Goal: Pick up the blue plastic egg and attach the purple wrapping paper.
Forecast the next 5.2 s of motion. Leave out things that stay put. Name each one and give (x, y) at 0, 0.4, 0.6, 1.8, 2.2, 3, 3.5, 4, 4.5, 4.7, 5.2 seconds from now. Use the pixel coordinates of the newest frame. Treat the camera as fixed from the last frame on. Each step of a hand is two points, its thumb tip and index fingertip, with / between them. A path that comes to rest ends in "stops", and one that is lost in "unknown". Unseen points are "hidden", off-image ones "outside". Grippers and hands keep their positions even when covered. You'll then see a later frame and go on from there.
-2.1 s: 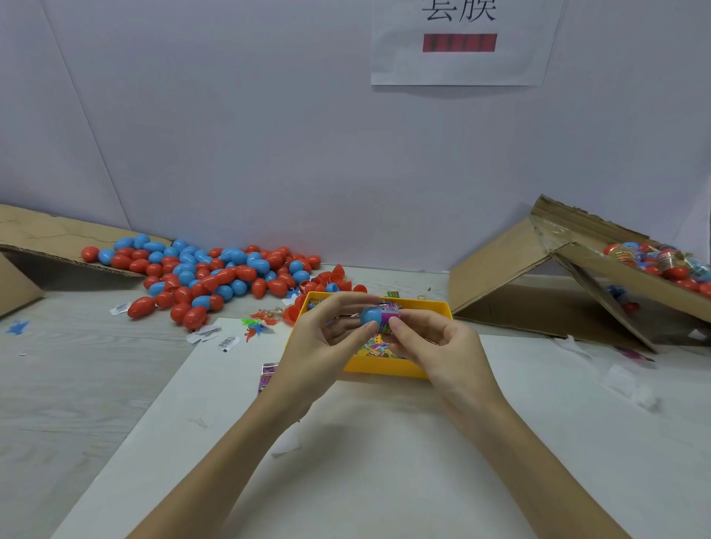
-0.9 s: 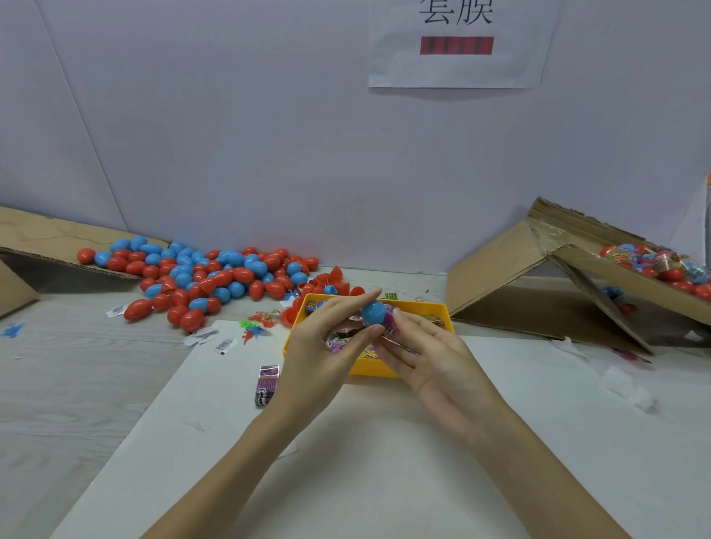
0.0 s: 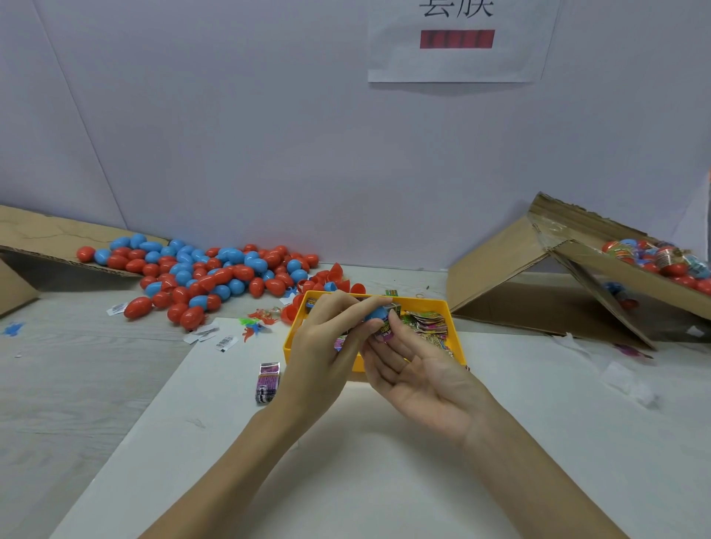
blue plastic egg: (379, 316) (380, 319) (382, 319) (387, 325) (387, 331) (389, 320) (384, 313) (376, 316) (377, 317) (377, 317) (383, 316)
purple wrapper sleeve: (382, 328) (382, 331) (383, 331) (388, 331) (387, 328) (389, 320) (393, 316) (380, 320) (379, 322) (380, 320) (388, 314)
right hand: (381, 318)/(362, 322) (383, 318)/(361, 327) (385, 317)/(361, 326) (386, 310)/(362, 323) (390, 309)/(366, 318) (374, 334)/(377, 301) (386, 318)/(385, 306) (388, 318)/(372, 309) (389, 316)/(370, 310) (382, 317)/(381, 306) (386, 318)/(385, 313)

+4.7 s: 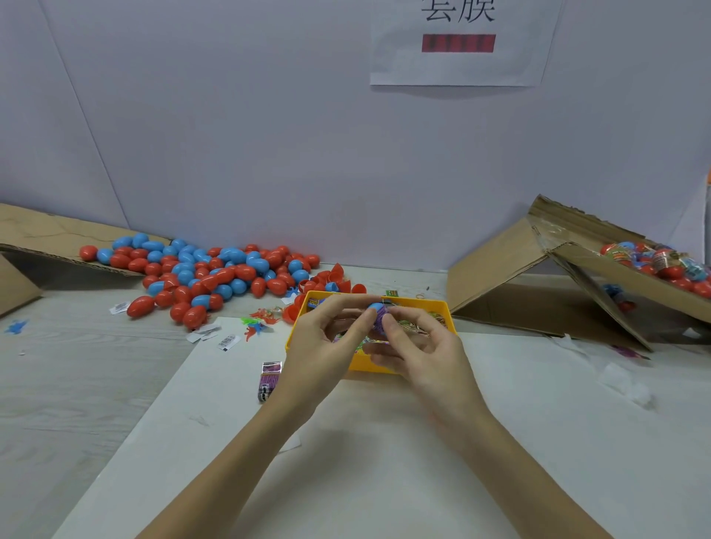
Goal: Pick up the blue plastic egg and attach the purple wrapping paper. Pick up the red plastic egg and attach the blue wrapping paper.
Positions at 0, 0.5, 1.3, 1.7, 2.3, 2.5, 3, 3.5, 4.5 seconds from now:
blue plastic egg: (379, 317) (384, 316) (695, 283) hidden hidden hidden hidden hidden hidden
purple wrapper sleeve: (381, 320) (389, 314) (689, 279) hidden hidden hidden hidden hidden hidden
red plastic egg: hidden hidden hidden hidden hidden hidden (348, 302) (380, 317) (385, 326)
left hand: (373, 311)/(378, 298) (376, 325)/(378, 300) (325, 298)/(337, 302) (268, 289)/(274, 285) (272, 285)/(269, 279) (275, 286)/(275, 280) (360, 313)/(342, 290) (391, 332)/(379, 296) (388, 331)/(384, 296)
right hand: (384, 317)/(382, 306) (387, 318)/(386, 313) (437, 297)/(414, 297) (429, 303)/(407, 308) (428, 305)/(407, 308) (428, 304)/(406, 308) (427, 305)/(406, 308) (390, 322)/(390, 304) (396, 324)/(391, 314)

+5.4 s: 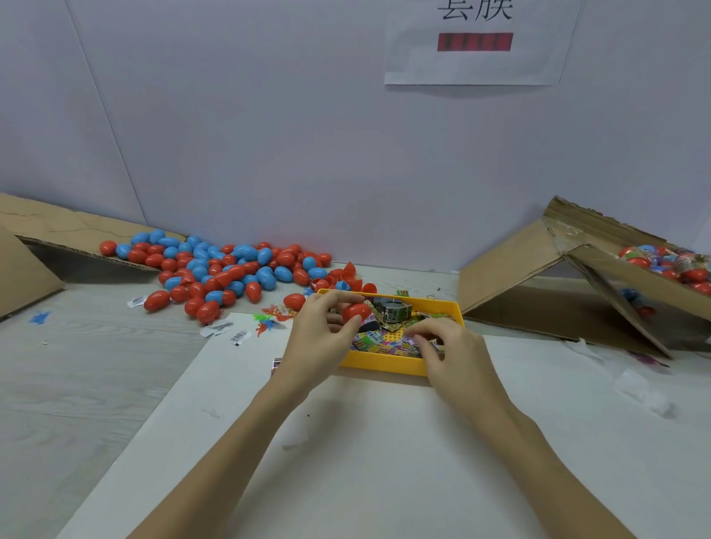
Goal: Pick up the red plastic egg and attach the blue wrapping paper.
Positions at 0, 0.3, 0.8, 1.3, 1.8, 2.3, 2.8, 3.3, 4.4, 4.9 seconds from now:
red plastic egg: (357, 312) (360, 314) (361, 316) (362, 317) (362, 315) (362, 316) (374, 317) (365, 328) (386, 321) (387, 319)
blue wrapper sleeve: hidden hidden hidden hidden hidden (423, 343) (401, 310) (393, 329) (415, 327) (414, 328)
left hand: (360, 312)/(361, 293) (366, 312)/(368, 297) (367, 314)/(368, 298) (369, 315)/(369, 299) (369, 315)/(369, 299) (368, 313)/(370, 298) (395, 325)/(397, 301) (388, 331)/(385, 326) (392, 323)/(389, 306) (389, 316)/(387, 309)
right hand: (420, 335)/(407, 331) (420, 339)/(413, 332) (415, 336)/(418, 347) (417, 333)/(419, 349) (412, 336)/(406, 347) (418, 339)/(416, 335) (421, 310)/(408, 312) (403, 327)/(397, 307) (425, 314)/(420, 324) (424, 315)/(422, 328)

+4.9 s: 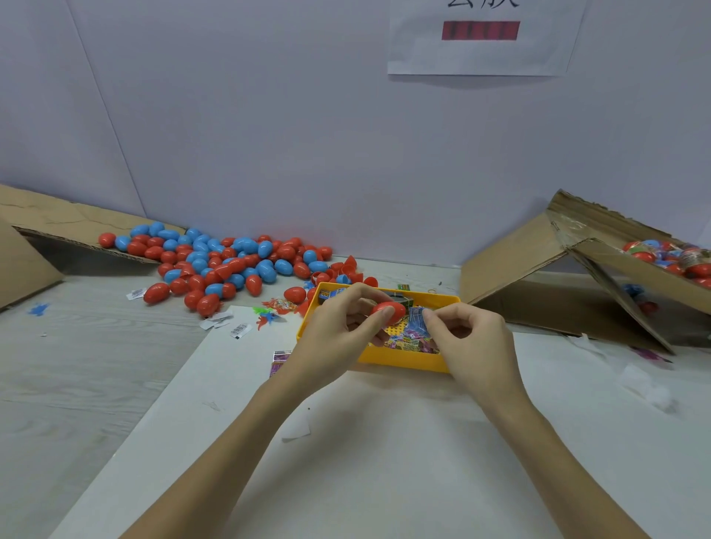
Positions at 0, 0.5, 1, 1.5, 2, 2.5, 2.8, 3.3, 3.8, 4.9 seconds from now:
red plastic egg: (389, 312) (393, 319) (392, 320) (394, 318) (394, 316) (393, 311) (401, 307) (403, 302) (406, 313) (399, 304)
blue wrapper sleeve: (416, 321) (412, 326) (412, 322) (407, 316) (406, 313) (406, 312) (414, 315) (409, 317) (408, 317) (400, 302)
left hand: (390, 309)/(389, 302) (392, 311)/(393, 307) (387, 308)/(394, 307) (397, 313)/(403, 298) (397, 315)/(398, 304) (397, 314)/(396, 293) (408, 324)/(403, 284) (401, 310)/(411, 278) (397, 311)/(409, 288) (388, 292)/(403, 281)
right hand: (426, 309)/(423, 321) (420, 312)/(415, 330) (425, 308)/(415, 323) (411, 312)/(408, 311) (413, 309)/(411, 303) (409, 312)/(406, 303) (418, 306)/(404, 303) (412, 300)/(396, 303) (409, 299)/(383, 309) (412, 304)/(394, 309)

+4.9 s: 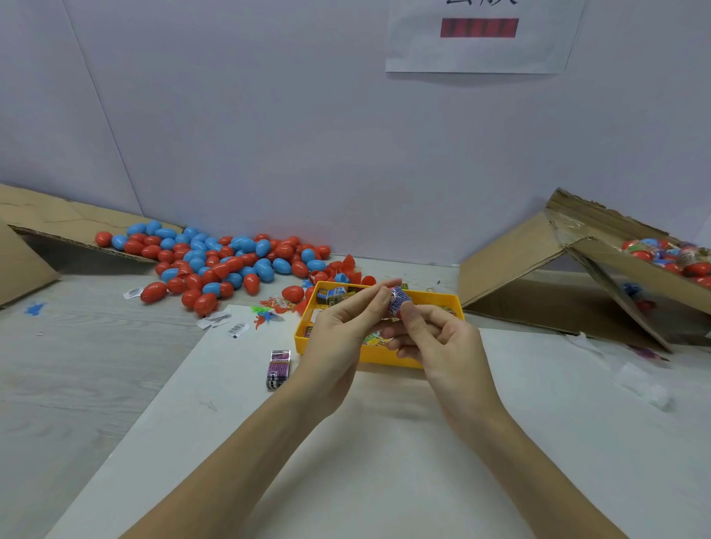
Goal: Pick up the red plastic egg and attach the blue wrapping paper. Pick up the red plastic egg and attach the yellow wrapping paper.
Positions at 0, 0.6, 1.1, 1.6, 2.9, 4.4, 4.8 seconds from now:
red plastic egg: (397, 303) (395, 302) (395, 299) (398, 304) (410, 299) (676, 240) (676, 240)
blue wrapper sleeve: (398, 301) (401, 302) (401, 299) (404, 303) (415, 297) hidden hidden
red plastic egg: (292, 293) (292, 293) (292, 293) (292, 293) (292, 293) (283, 296) (283, 281)
left hand: (386, 291)/(401, 281) (393, 299)/(394, 282) (391, 304)/(398, 277) (389, 310)/(395, 283) (368, 286)/(373, 286) (290, 307)/(291, 295) (292, 306)/(294, 281)
right hand: (410, 303)/(392, 309) (398, 316)/(399, 287) (404, 312)/(402, 293) (409, 309)/(404, 296) (403, 308)/(413, 282) (435, 301)/(417, 299) (434, 302)/(417, 299)

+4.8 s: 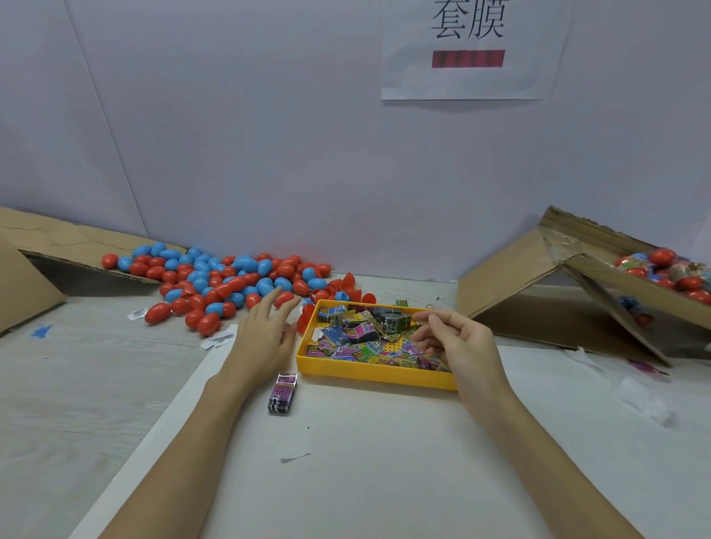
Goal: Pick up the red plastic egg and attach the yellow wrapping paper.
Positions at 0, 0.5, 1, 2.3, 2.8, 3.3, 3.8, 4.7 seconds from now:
red plastic egg: (284, 300) (299, 302) (316, 305) (384, 335) (391, 331) (353, 318) (358, 320) (353, 330)
yellow wrapper sleeve: hidden hidden hidden hidden hidden (389, 354) (397, 336) (393, 330)
left hand: (293, 325)/(295, 300) (286, 298)/(290, 290) (324, 307)/(318, 296) (383, 348)/(388, 297) (391, 341)/(389, 312) (359, 323)/(349, 301) (365, 325)/(358, 305) (382, 320)/(382, 322)
right hand: (432, 320)/(416, 317) (434, 319)/(416, 317) (430, 318)/(412, 320) (384, 331)/(393, 322) (402, 332)/(394, 316) (388, 358)/(381, 366) (410, 339)/(409, 332) (400, 332)/(399, 313)

